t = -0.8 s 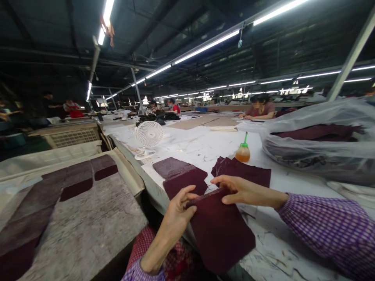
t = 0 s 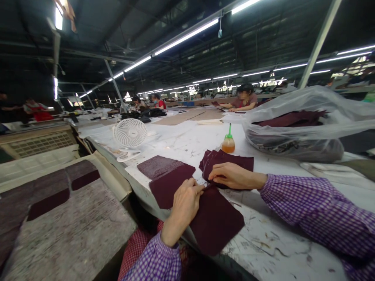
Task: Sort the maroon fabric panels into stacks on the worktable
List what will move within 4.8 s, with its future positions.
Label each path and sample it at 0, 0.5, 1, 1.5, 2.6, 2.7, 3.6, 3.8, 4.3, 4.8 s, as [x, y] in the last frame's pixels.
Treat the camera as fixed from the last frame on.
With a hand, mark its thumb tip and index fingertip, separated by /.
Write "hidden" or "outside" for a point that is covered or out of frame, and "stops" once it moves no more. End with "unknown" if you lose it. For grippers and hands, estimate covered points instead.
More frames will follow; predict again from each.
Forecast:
maroon fabric panel: [213, 219] [214, 218] [214, 217] [213, 218] [210, 221] [209, 222] [230, 170] [229, 171] [229, 167] [229, 167]
maroon fabric panel: [171, 186] [171, 186] [171, 186] [171, 186] [171, 186] [171, 186] [171, 186] [171, 186] [174, 184] [100, 187]
left hand: [201, 191]/[207, 191] [201, 191]/[206, 193] [199, 190]/[207, 192] [199, 191]/[207, 193] [178, 202]/[181, 207] [171, 198]/[175, 198] [182, 185]/[185, 189] [190, 191]/[188, 192] [169, 178]/[169, 181] [89, 187]/[85, 186]
right hand: [215, 178]/[210, 182] [215, 181]/[211, 184] [212, 184]/[213, 186] [216, 184]/[204, 186] [204, 197]/[181, 202] [202, 198]/[181, 201] [224, 155]/[220, 152] [213, 160]/[208, 158] [187, 178]/[183, 180] [180, 185]/[177, 180]

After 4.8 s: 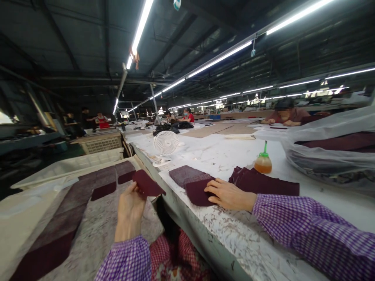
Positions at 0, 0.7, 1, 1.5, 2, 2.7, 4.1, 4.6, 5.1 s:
maroon fabric panel: [148, 184] [237, 234] [245, 240] [244, 242] [244, 243] [245, 243] [243, 236] [264, 196] [268, 189]
maroon fabric panel: [203, 192] [203, 192] [203, 192] [203, 192] [203, 192] [203, 192] [203, 192] [206, 188] [159, 175]
left hand: [140, 183]/[138, 182] [225, 217]/[230, 217] [228, 206]/[232, 204] [228, 206]/[234, 210] [229, 207]/[237, 209] [226, 209]/[232, 214] [211, 204]/[210, 200] [201, 190]/[204, 192] [146, 175]/[146, 176]
right hand: [210, 198]/[206, 192] [236, 218]/[224, 204] [247, 220]/[232, 203] [246, 201]/[242, 204] [242, 205]/[246, 208] [246, 211]/[234, 212] [236, 210]/[235, 208] [235, 181]/[231, 184] [210, 194]/[207, 190]

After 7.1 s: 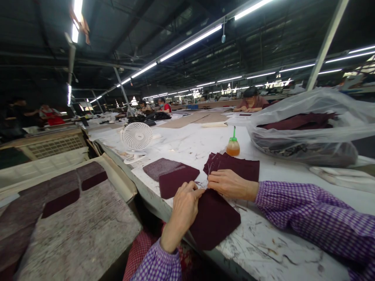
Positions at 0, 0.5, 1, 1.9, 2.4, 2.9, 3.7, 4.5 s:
maroon fabric panel: [213, 219] [213, 218] [209, 219] [210, 220] [229, 180] [233, 175] [239, 170] [239, 170]
maroon fabric panel: [178, 180] [178, 180] [178, 180] [178, 180] [178, 180] [180, 177] [175, 180] [216, 217]
left hand: [199, 192]/[207, 193] [197, 194]/[204, 195] [184, 200]/[189, 204] [169, 195]/[172, 192] [184, 188]/[185, 190] [180, 186]/[183, 188] [160, 184]/[160, 186] [199, 179]/[203, 185]
right hand: [211, 188]/[212, 189] [214, 190]/[204, 195] [216, 193]/[197, 196] [201, 199]/[192, 192] [217, 166]/[216, 168] [215, 159]/[209, 161] [187, 173]/[186, 178] [214, 200]/[201, 184]

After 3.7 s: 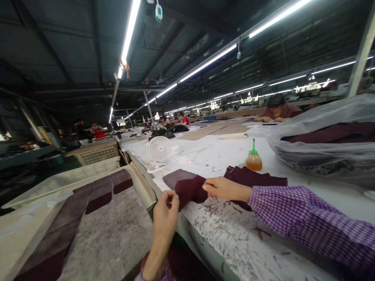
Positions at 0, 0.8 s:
maroon fabric panel: [191, 191] [233, 236]
left hand: [178, 194]/[178, 196] [214, 193]/[219, 199]
right hand: [203, 186]/[202, 190] [231, 217]/[217, 198]

